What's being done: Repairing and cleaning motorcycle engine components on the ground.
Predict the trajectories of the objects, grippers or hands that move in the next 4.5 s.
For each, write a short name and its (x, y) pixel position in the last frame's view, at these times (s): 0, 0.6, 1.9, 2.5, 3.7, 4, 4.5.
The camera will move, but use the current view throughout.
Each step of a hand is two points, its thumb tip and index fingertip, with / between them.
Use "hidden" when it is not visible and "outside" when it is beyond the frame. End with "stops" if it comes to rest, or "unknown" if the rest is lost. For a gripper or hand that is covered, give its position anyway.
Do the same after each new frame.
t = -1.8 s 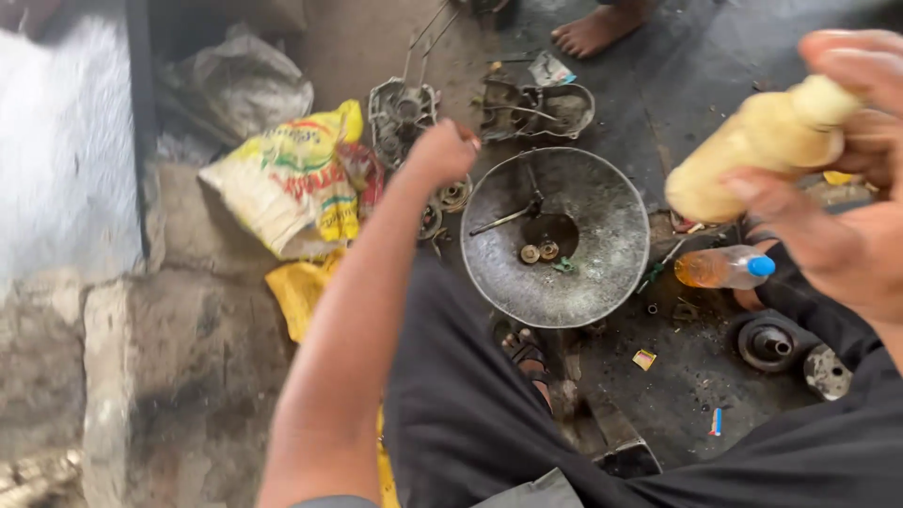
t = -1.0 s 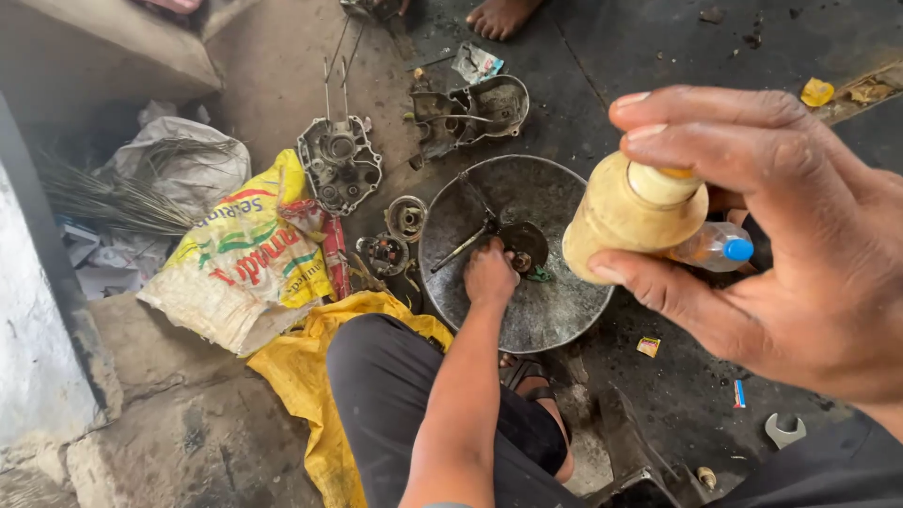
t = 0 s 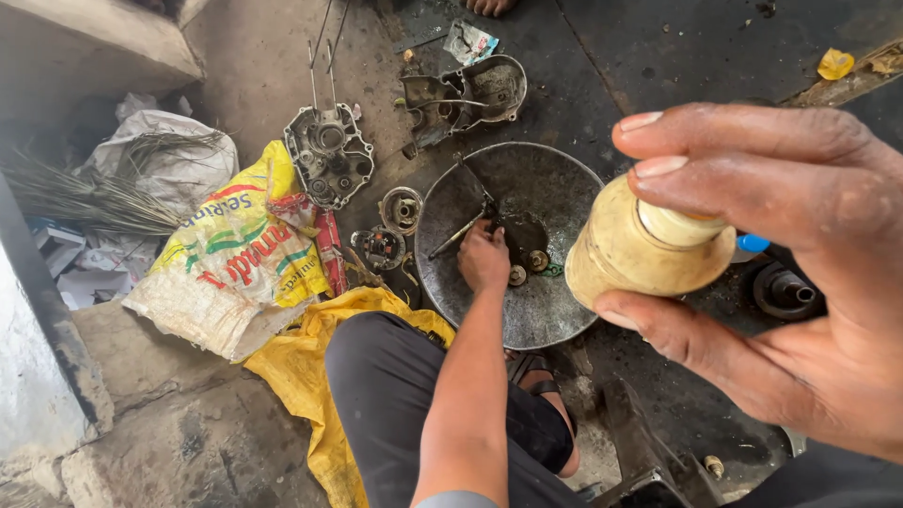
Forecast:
cream plastic squeeze bottle: (649, 247) (664, 247) (641, 243) (630, 242) (611, 284) (577, 345) (576, 362)
small metal bolts and washers: hidden hidden hidden (508, 250) hidden hidden (528, 247)
left hand: (501, 230)/(489, 226) (503, 228)/(497, 227) (507, 231)/(502, 230) (504, 229)/(503, 229) (525, 213)/(521, 217) (502, 218)/(503, 216) (507, 245)/(518, 232)
right hand: (613, 306)/(664, 176) (624, 314)/(671, 183) (603, 311)/(624, 183) (594, 306)/(612, 183) (603, 326)/(569, 220) (567, 372)/(494, 271) (531, 384)/(483, 297)

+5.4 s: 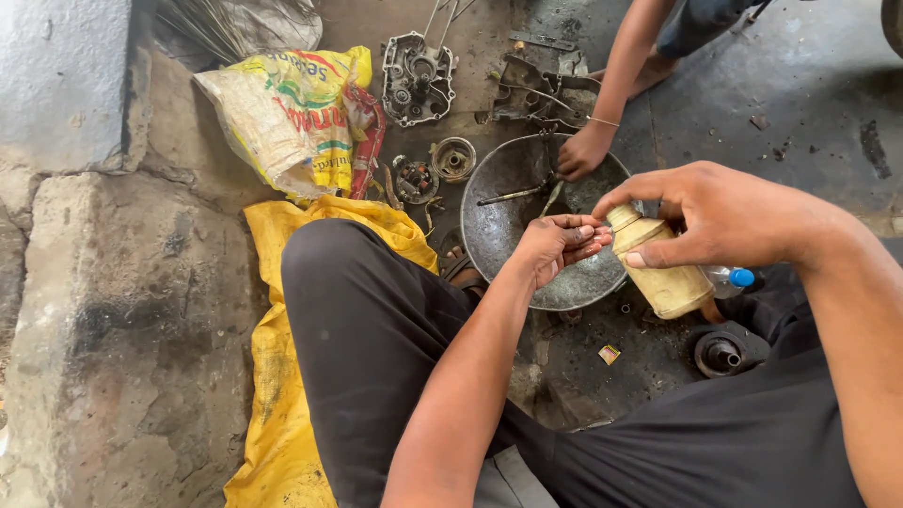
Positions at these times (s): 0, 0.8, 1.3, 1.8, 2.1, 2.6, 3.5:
cream plastic squeeze bottle: (659, 264) (669, 269) (655, 282) (674, 278) (675, 276) (680, 272) (683, 284)
small metal bolts and washers: (591, 234) (601, 230) (595, 244) (596, 235) (596, 233) (584, 251) (591, 246)
left hand: (586, 222)/(597, 221) (600, 215)/(619, 229) (598, 209)/(596, 232) (597, 218)/(624, 213) (604, 217)/(624, 217) (588, 227)/(616, 230) (589, 228)/(604, 230)
right hand: (623, 264)/(602, 213) (626, 271)/(593, 215) (628, 282)/(589, 230) (639, 278)/(607, 221) (644, 278)/(609, 216) (646, 272)/(614, 217) (653, 292)/(613, 226)

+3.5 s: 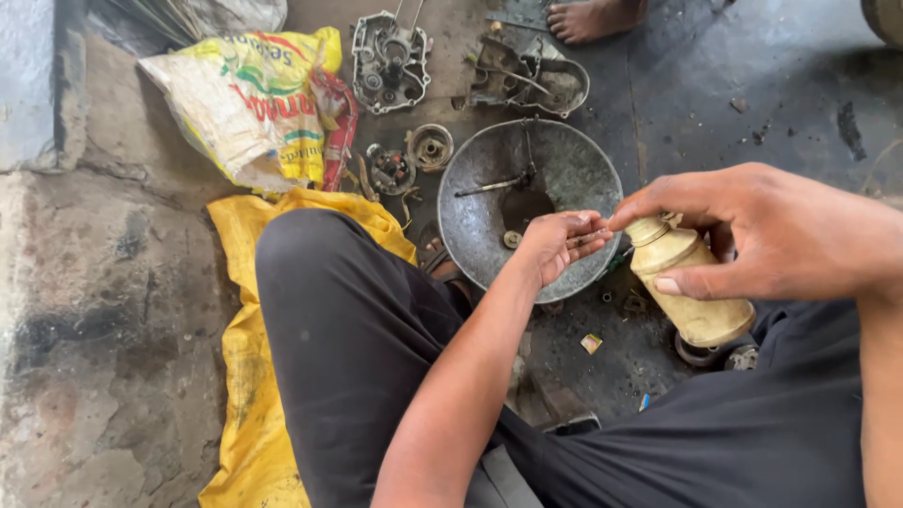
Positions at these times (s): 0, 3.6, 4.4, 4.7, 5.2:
cream plastic squeeze bottle: (687, 279) outside outside outside outside
left hand: (583, 218)/(597, 220) (344, 245)/(352, 246) (541, 270)/(529, 242) (543, 262)/(541, 248) (523, 248)/(520, 245)
right hand: (657, 289)/(614, 219) outside outside outside outside

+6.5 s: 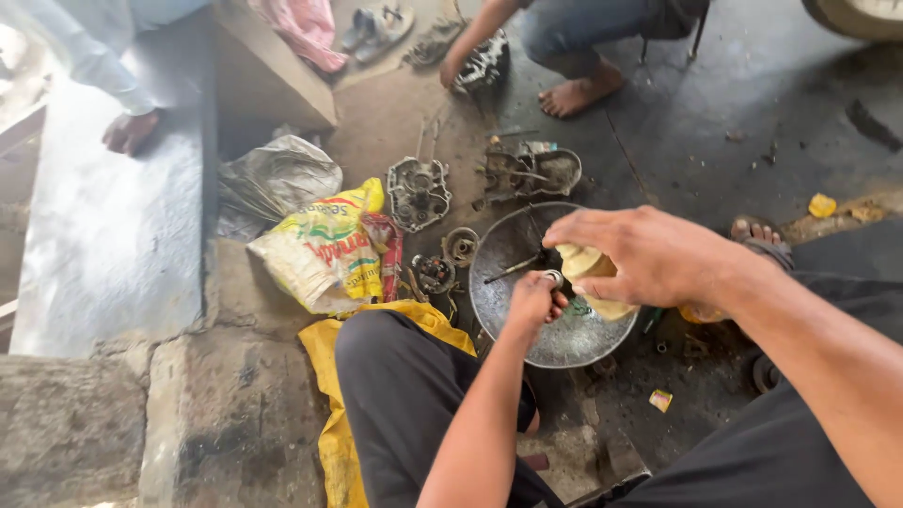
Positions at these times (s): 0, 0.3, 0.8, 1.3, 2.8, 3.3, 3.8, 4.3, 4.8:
cream plastic squeeze bottle: (595, 277) (596, 273) (605, 266) (552, 196) hidden hidden (631, 178) (620, 205) (632, 222)
small round metal gear: (553, 279) (536, 243) (546, 235) (559, 226) hidden hidden hidden (577, 233) (579, 226)
left hand: (551, 277)/(556, 278) (536, 241)/(548, 227) (570, 223)/(570, 235) (560, 231)/(588, 207) unknown
right hand: (582, 291)/(546, 234) (585, 281)/(551, 226) (598, 267)/(564, 219) (556, 210)/(546, 161) unknown

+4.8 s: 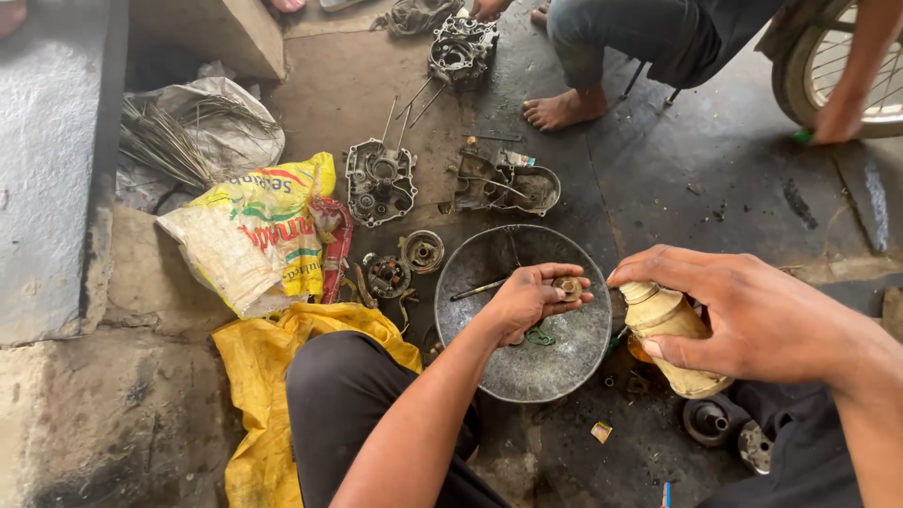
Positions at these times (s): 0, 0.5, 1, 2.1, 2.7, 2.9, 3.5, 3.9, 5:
cream plastic squeeze bottle: (674, 339) (664, 351) (653, 361) (672, 366) (682, 367) (678, 368) (671, 373) (673, 368) (687, 377)
small round metal gear: (567, 289) (573, 305) (573, 296) (589, 302) (592, 298) (588, 295) (591, 307) (589, 312) (578, 308)
left hand: (564, 294)/(580, 273) (568, 281)/(587, 288) (586, 303)/(590, 290) (585, 286)/(603, 286) (607, 310)/(613, 293) (606, 301)/(603, 286) (592, 290)/(608, 293) (600, 325)/(605, 299) (588, 283)/(585, 292)
right hand: (648, 349)/(613, 277) (648, 357)/(602, 292) (635, 368)/(585, 304) (665, 374)/(600, 303) (672, 369)/(612, 301) (669, 372)/(607, 304) (668, 377)/(604, 307) (669, 375)/(605, 305) (686, 389)/(616, 315)

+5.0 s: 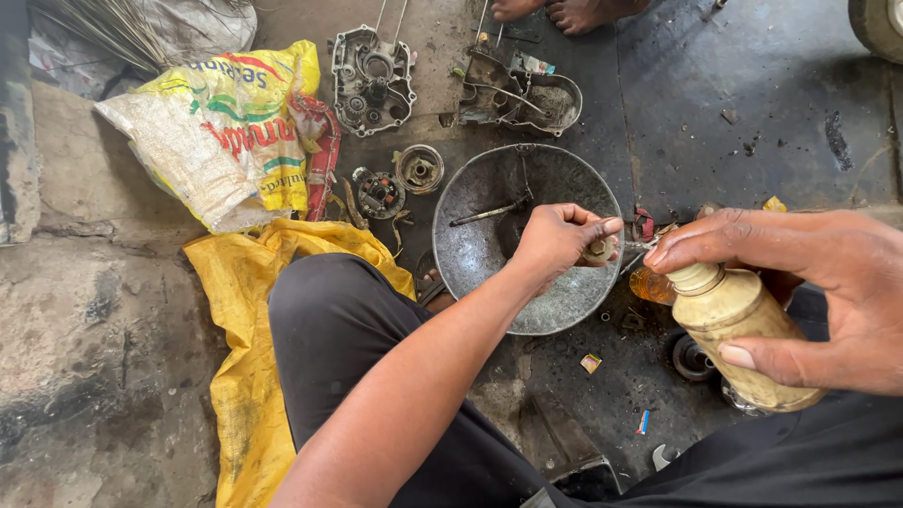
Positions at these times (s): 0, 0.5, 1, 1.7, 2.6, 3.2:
cream plastic squeeze bottle: (744, 336) (747, 346) (740, 346) (733, 341) (737, 353) (745, 354)
left hand: (613, 222)/(608, 231) (623, 236)/(621, 241) (598, 237)/(634, 250) (590, 251)/(621, 241) (617, 241)/(642, 230) (606, 213)/(632, 246)
right hand: (739, 348)/(667, 261) (743, 362)/(672, 269) (742, 362)/(664, 268) (722, 356)/(654, 271) (746, 370)/(659, 278) (753, 371)/(665, 286)

